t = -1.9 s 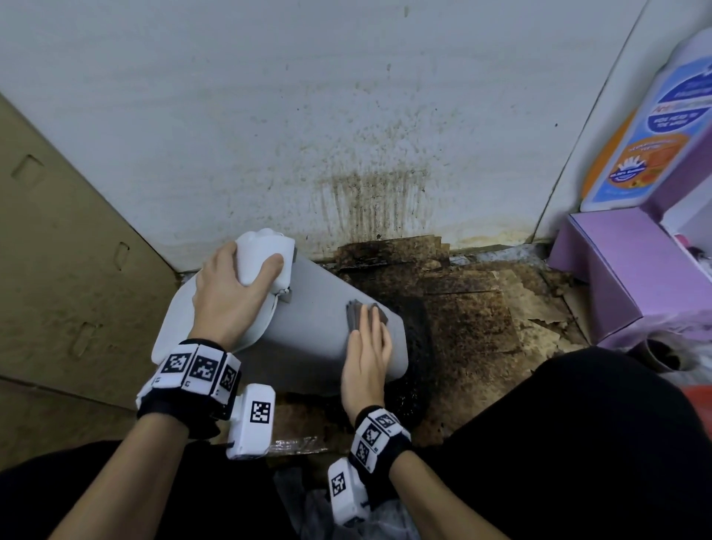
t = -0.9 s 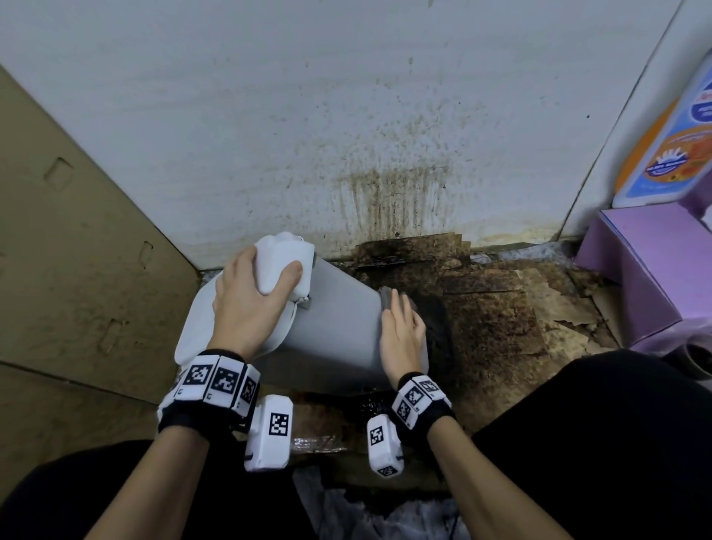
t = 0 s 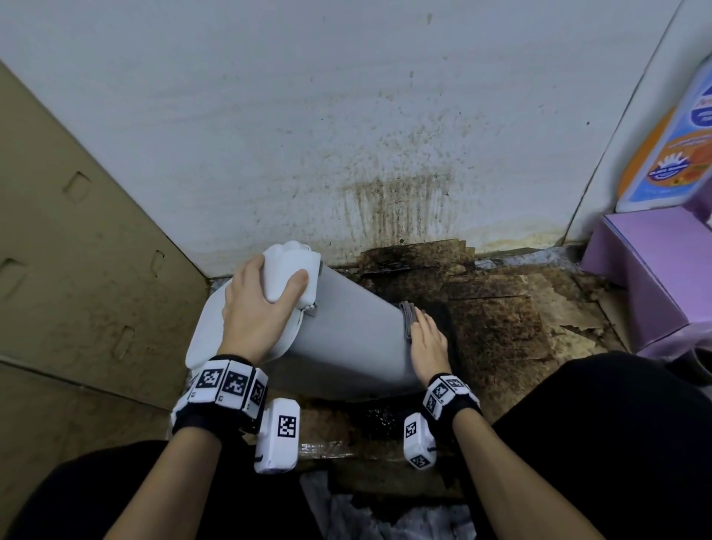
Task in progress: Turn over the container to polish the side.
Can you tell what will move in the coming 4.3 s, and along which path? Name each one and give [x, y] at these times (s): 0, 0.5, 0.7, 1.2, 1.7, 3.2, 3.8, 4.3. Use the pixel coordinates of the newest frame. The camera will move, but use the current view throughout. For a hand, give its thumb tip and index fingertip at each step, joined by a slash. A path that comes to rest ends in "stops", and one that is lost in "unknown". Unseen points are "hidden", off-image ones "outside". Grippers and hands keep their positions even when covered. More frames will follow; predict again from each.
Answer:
folded dark grey sanding pad: [408, 318] [342, 294] [338, 297] [405, 332] [342, 308] [359, 324] [355, 320] [349, 312]
right hand: [417, 323]/[414, 308] [331, 320]/[330, 283] [326, 332]/[324, 294] [406, 349]/[409, 325] [322, 344]/[329, 303] [351, 344]/[370, 314] [354, 340]/[369, 307] [354, 329]/[357, 299]

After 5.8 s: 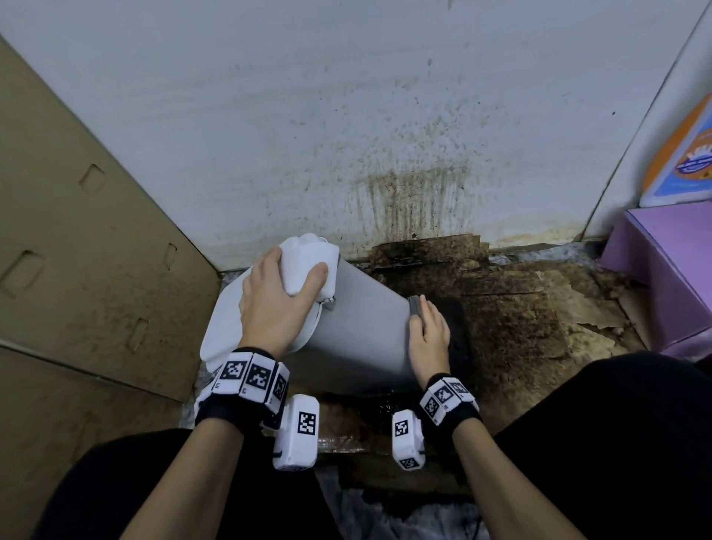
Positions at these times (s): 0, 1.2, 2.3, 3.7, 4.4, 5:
folded dark grey sanding pad: [416, 307] [401, 306] [424, 338] [422, 329] [348, 298] [375, 246]
left hand: [319, 265]/[283, 245] [321, 267]/[285, 246] [319, 264]/[286, 245] [323, 265]/[287, 245] [324, 265]/[287, 245] [333, 249]/[317, 242]
right hand: [416, 315]/[420, 295] [398, 318]/[404, 293] [428, 349]/[432, 330] [424, 341]/[431, 322] [354, 313]/[356, 285] [387, 248]/[384, 225]

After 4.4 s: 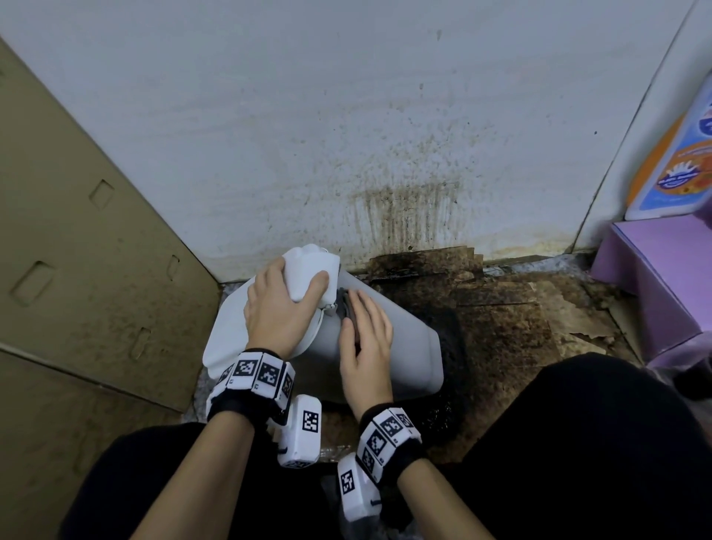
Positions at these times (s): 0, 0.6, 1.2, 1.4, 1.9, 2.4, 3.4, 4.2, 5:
grey plastic bin with white lid: [324, 333] [330, 330] [335, 335] [356, 333] [384, 334] [389, 336] [392, 337] [401, 337] [385, 341]
folded dark grey sanding pad: [345, 306] [370, 257] [399, 262] [432, 266] [487, 283] [502, 328] [480, 292] [479, 332] [442, 315]
left hand: [322, 274]/[287, 256] [330, 259]/[316, 253] [328, 282]/[322, 268] [301, 299]/[283, 286] [323, 312]/[283, 331] [327, 288]/[297, 295] [363, 321]/[345, 334] [367, 312]/[357, 312] [376, 344]/[339, 343]
right hand: [351, 321]/[352, 294] [381, 258]/[378, 237] [407, 271]/[410, 238] [439, 273]/[441, 242] [488, 289]/[496, 262] [496, 335]/[518, 309] [484, 294]/[478, 273] [481, 341]/[487, 313] [447, 322]/[443, 301]

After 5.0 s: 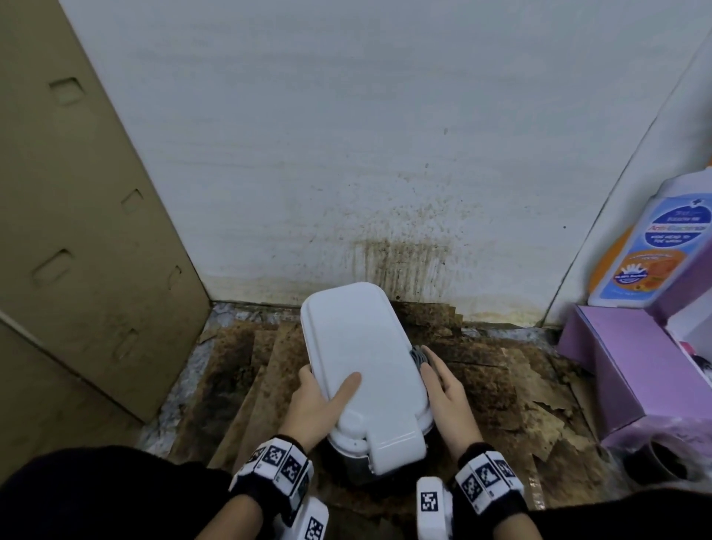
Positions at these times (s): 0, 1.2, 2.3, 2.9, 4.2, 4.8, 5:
grey plastic bin with white lid: [365, 373] [364, 372] [327, 364] [313, 362] stops
folded dark grey sanding pad: [418, 357] [410, 375] [339, 379] [363, 410] [323, 377] [378, 416] [372, 412]
left hand: [357, 373]/[323, 369] [358, 357]/[343, 324] [315, 360]/[301, 325] [298, 358]/[286, 326] stops
right hand: [422, 364]/[421, 346] [413, 381]/[415, 361] [339, 398]/[344, 369] [364, 416]/[370, 398] [326, 393]/[331, 364] [374, 421]/[389, 414] [373, 418]/[384, 409]

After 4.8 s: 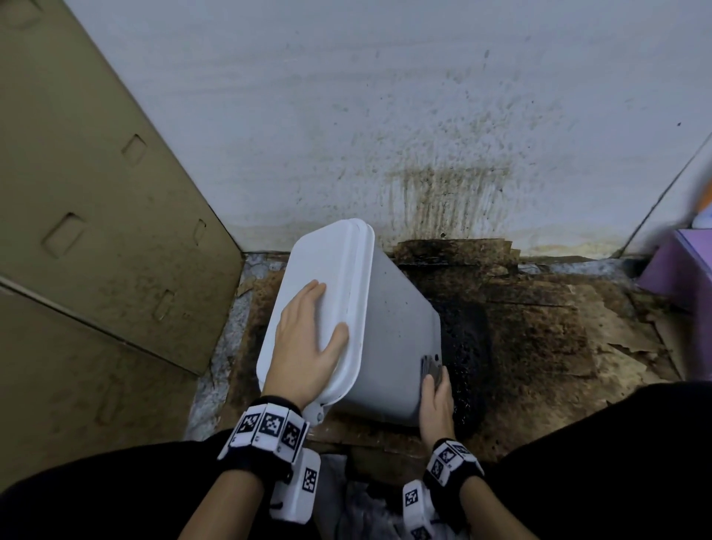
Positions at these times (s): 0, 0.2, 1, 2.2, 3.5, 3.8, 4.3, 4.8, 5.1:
folded dark grey sanding pad: [431, 369] [425, 366] [426, 367] [368, 334] [366, 311] [377, 331] [418, 347] [368, 314] [394, 320]
left hand: [341, 323]/[323, 284] [343, 323]/[325, 283] [339, 324]/[322, 284] [326, 312]/[331, 285] [321, 311]/[325, 283] [321, 313]/[326, 284] [313, 315]/[319, 288] [313, 314]/[317, 287] [305, 316]/[310, 287]
right hand: [427, 375]/[443, 366] [427, 374]/[438, 362] [427, 377]/[436, 359] [368, 353]/[380, 324] [363, 324]/[375, 296] [372, 347]/[384, 316] [417, 357]/[428, 337] [374, 326]/[383, 297] [396, 331]/[405, 304]

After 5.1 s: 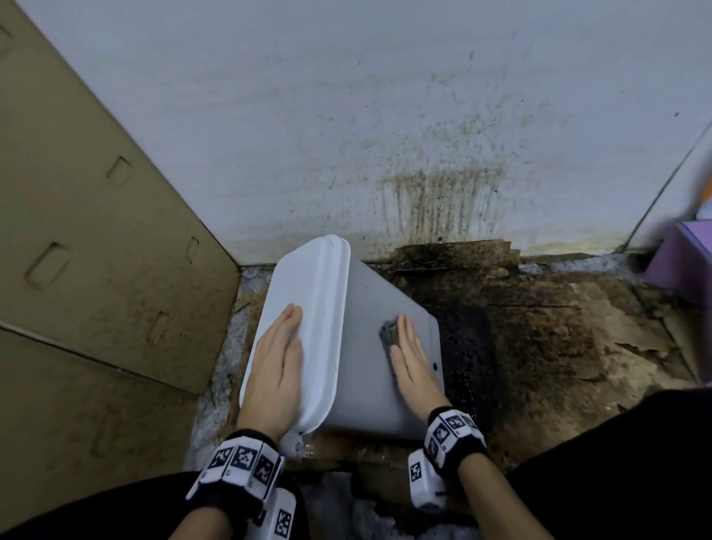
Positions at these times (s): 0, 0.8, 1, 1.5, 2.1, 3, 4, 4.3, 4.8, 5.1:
grey plastic bin with white lid: [343, 342] [348, 340] [350, 339] [348, 339] [350, 338] [357, 337] stops
folded dark grey sanding pad: [390, 334] [368, 298] [374, 297] [407, 310] [371, 274] [408, 321] [393, 344] [422, 369] [438, 368] [433, 382]
left hand: [295, 340]/[300, 308] [309, 341]/[316, 308] [315, 339]/[322, 307] [308, 340]/[316, 307] [310, 340]/[319, 307] [317, 339]/[326, 305] [304, 341]/[312, 309] [311, 341]/[320, 309] stops
right hand: [394, 346]/[402, 316] [366, 313]/[376, 280] [373, 314]/[386, 282] [406, 321]/[419, 301] [376, 283]/[379, 255] [409, 329]/[418, 309] [395, 354]/[407, 330] [425, 381]/[435, 358] [438, 373]/[461, 363] [431, 390]/[452, 382]

